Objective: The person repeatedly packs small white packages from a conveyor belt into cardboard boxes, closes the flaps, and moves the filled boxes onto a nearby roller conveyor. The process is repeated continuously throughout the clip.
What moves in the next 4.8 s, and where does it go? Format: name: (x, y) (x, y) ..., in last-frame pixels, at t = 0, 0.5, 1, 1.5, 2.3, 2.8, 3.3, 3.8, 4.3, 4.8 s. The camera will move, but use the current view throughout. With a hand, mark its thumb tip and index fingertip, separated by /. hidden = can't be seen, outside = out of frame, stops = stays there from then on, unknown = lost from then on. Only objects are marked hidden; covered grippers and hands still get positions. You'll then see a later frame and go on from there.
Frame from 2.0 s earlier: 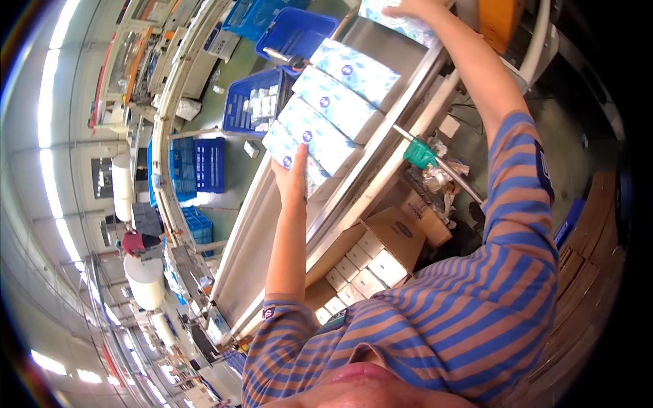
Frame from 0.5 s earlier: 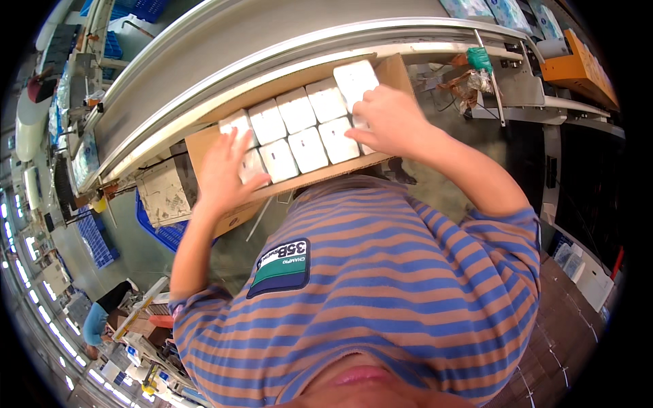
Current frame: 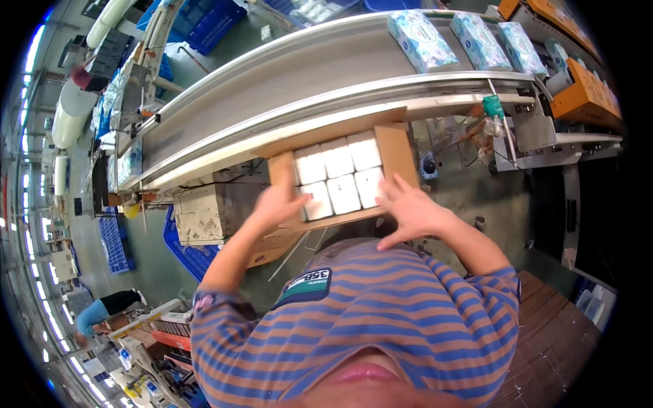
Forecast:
brown cardboard box: (339, 178) (342, 186) (405, 180) (317, 282) (216, 382) (190, 372) (180, 361) hidden hidden hidden
left hand: (308, 197)/(289, 169) (317, 211)/(305, 183) (323, 169)/(336, 168) (269, 314)/(284, 312) (238, 394)/(245, 400) (204, 369)/(201, 375) (190, 364)/(185, 367) (207, 334)/(199, 333) (220, 299)/(209, 293) (220, 291)/(209, 284)
right hand: (384, 245)/(380, 191) (392, 164)/(422, 148) (475, 141)/(476, 136) (348, 218)/(354, 206) (205, 380)/(199, 376) (191, 375)/(184, 372) (234, 313)/(241, 306) (252, 295)/(259, 286) (259, 255)/(248, 241) (258, 254)/(252, 248)

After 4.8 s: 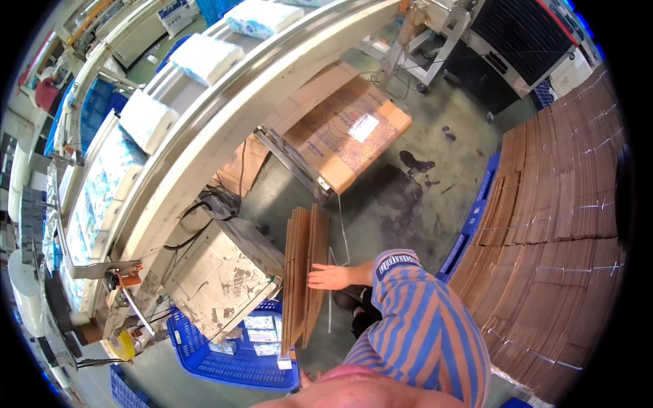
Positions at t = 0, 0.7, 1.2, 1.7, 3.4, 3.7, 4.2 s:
brown cardboard box: (315, 273) (323, 275) (434, 107) (398, 66) (391, 94) (406, 84) (382, 82)
left hand: (312, 369)/(291, 373) (332, 365)/(289, 346) (384, 118)/(375, 104) (373, 80)/(370, 52) (318, 135)/(298, 149) (342, 132)/(334, 138) (430, 61)/(417, 54)
right hand: (322, 286)/(310, 284) (325, 315)/(321, 308) (475, 70)/(485, 41) (415, 23)/(410, 11) (440, 61)/(435, 53) (458, 54)/(444, 51) (405, 49)/(393, 52)

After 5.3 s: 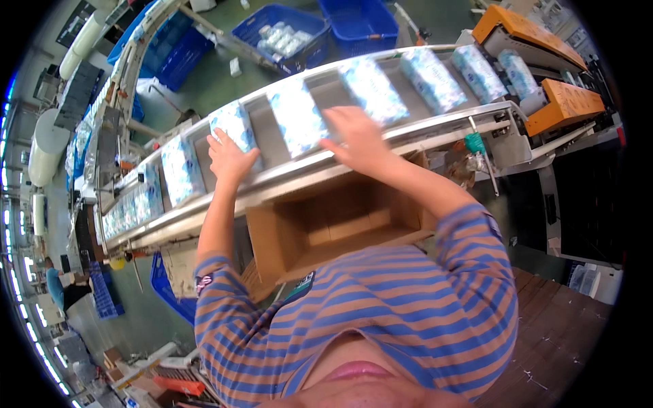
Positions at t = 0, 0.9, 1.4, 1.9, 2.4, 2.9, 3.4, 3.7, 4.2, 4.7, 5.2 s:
brown cardboard box: (337, 224) (337, 224) (337, 224) (337, 224) (343, 232) (334, 223) (348, 215) stops
bunch of white and blue tissue packs: (298, 117) (341, 97) (332, 95) (362, 234) (346, 225) stops
bunch of white and blue tissue packs: hidden hidden hidden hidden (302, 118) (239, 138) (339, 86) (376, 78) (399, 74) (331, 92) (338, 230)
left hand: (249, 152)/(211, 132) (311, 119)/(278, 102) (294, 109)/(279, 101) (317, 235)/(307, 226) (314, 242)/(308, 227) (248, 152)/(207, 135) (342, 97)/(318, 83) (385, 90)/(348, 65) (382, 84)/(349, 64) (288, 104)/(276, 98) (291, 236)/(274, 225)
right hand: (325, 143)/(334, 113) (368, 96)/(391, 81) (375, 93)/(398, 64) (385, 214)/(400, 186) (395, 213)/(401, 185) (396, 201)/(404, 180) (352, 102)/(364, 81) (409, 81)/(423, 66) (466, 71)/(481, 71) (381, 85)/(394, 55) (384, 212)/(404, 171)

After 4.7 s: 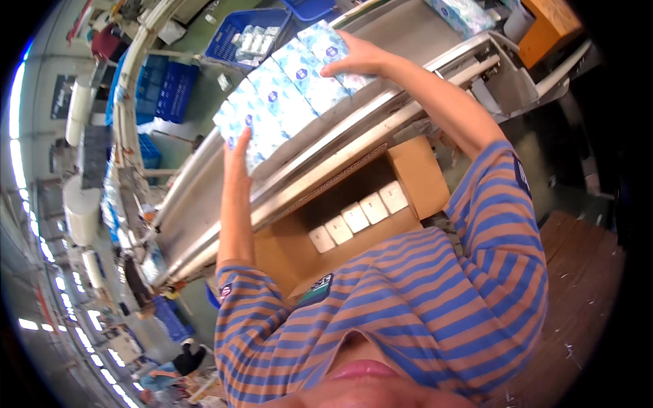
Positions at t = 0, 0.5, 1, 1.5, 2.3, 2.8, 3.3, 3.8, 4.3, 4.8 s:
bunch of white and blue tissue packs: (289, 97) (338, 232) (352, 217) (345, 193) (341, 198) stops
bunch of white and blue tissue packs: hidden hidden hidden (305, 92) (320, 70) (360, 46) (294, 84) (351, 251) (343, 226) (341, 228)
bunch of white and blue tissue packs: hidden hidden hidden hidden hidden hidden hidden hidden (338, 77) (290, 104)
left hand: (247, 130)/(241, 124) (292, 251)/(281, 240) (347, 224)/(331, 202) (338, 142)/(307, 112) (309, 86)/(275, 75) (312, 78)/(278, 70) (253, 120)/(246, 112) (292, 261)/(285, 252) (353, 151)/(334, 131) (278, 109)/(269, 96)
right hand: (326, 73)/(334, 31) (375, 206)/(392, 151) (362, 219)/(359, 190) (366, 210)/(367, 191) (334, 72)/(348, 43) (406, 23)/(432, 13) (334, 62)/(351, 16) (376, 224)/(392, 194) (344, 198)/(355, 192) (392, 47)/(400, 27)

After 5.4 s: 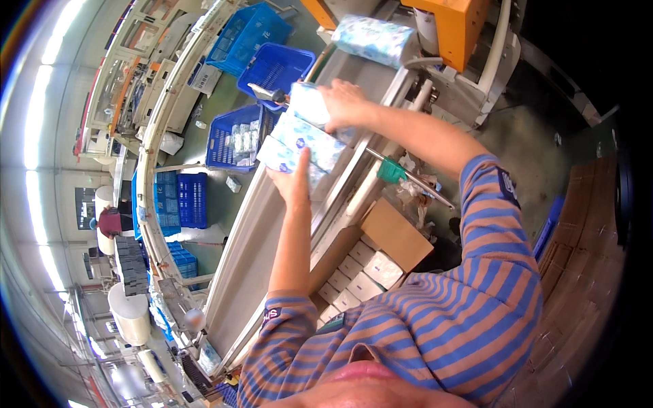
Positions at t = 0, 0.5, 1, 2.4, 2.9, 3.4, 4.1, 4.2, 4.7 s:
brown cardboard box: (365, 265) (365, 265) (365, 265) (346, 283) (333, 282) (351, 282) (397, 283) (384, 313) outside
bunch of white and blue tissue packs: (362, 287) (362, 287) (362, 287) (352, 303) (340, 304) hidden hidden hidden hidden
bunch of white and blue tissue packs: (306, 138) (315, 123) (280, 199) (328, 285) (322, 287) hidden hidden hidden hidden
left hand: (308, 154)/(276, 151) (301, 153)/(278, 153) (266, 234)/(247, 232) (323, 326)/(300, 306) (325, 312)/(311, 298) (315, 315)/(300, 304) (342, 321)/(361, 315) (343, 351)/(362, 343) outside
right hand: (329, 129)/(327, 98) (332, 66)/(343, 46) (309, 168)/(308, 132) (357, 287)/(336, 261) (363, 306)/(343, 271) (369, 250)/(390, 226) (448, 212)/(445, 211) (412, 247)/(413, 243) outside

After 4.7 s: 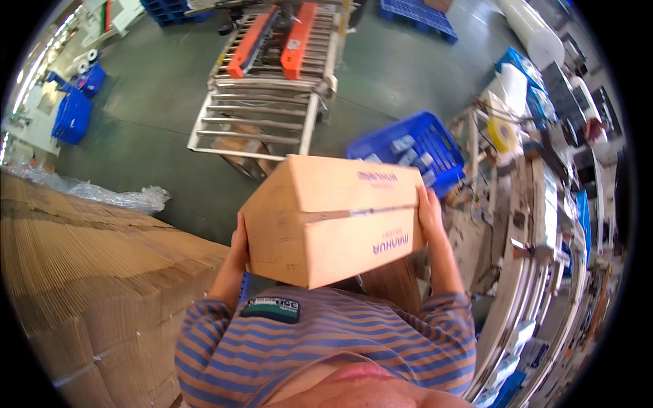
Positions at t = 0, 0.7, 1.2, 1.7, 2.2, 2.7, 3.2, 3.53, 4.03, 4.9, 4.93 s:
brown cardboard box: (332, 219) (234, 104) (247, 36) (262, 31) (298, 27) (298, 27) (298, 27) (298, 27) hidden hidden hidden
brown cardboard box: (393, 284) (393, 284) (393, 284) (393, 284) (393, 284) (388, 246) (381, 261) (386, 267) (394, 347) (438, 388) (437, 390)
left hand: (242, 212)/(262, 215) (256, 176)/(238, 160) (240, 75)/(240, 65) (247, 45)/(247, 37) (287, 92)/(282, 87) (330, 200)/(340, 187) (343, 217)/(352, 203) (369, 222)/(384, 200) (431, 344)/(438, 341) (467, 397)/(478, 393) (465, 399)/(480, 395)
right hand: (420, 188)/(418, 192) (223, 93)/(231, 83) (250, 57)/(256, 42) (294, 130)/(299, 134) (347, 206)/(356, 213) (381, 255)/(400, 251) (388, 257)/(387, 257) (401, 286)/(405, 283) (412, 386)/(424, 383) outside outside

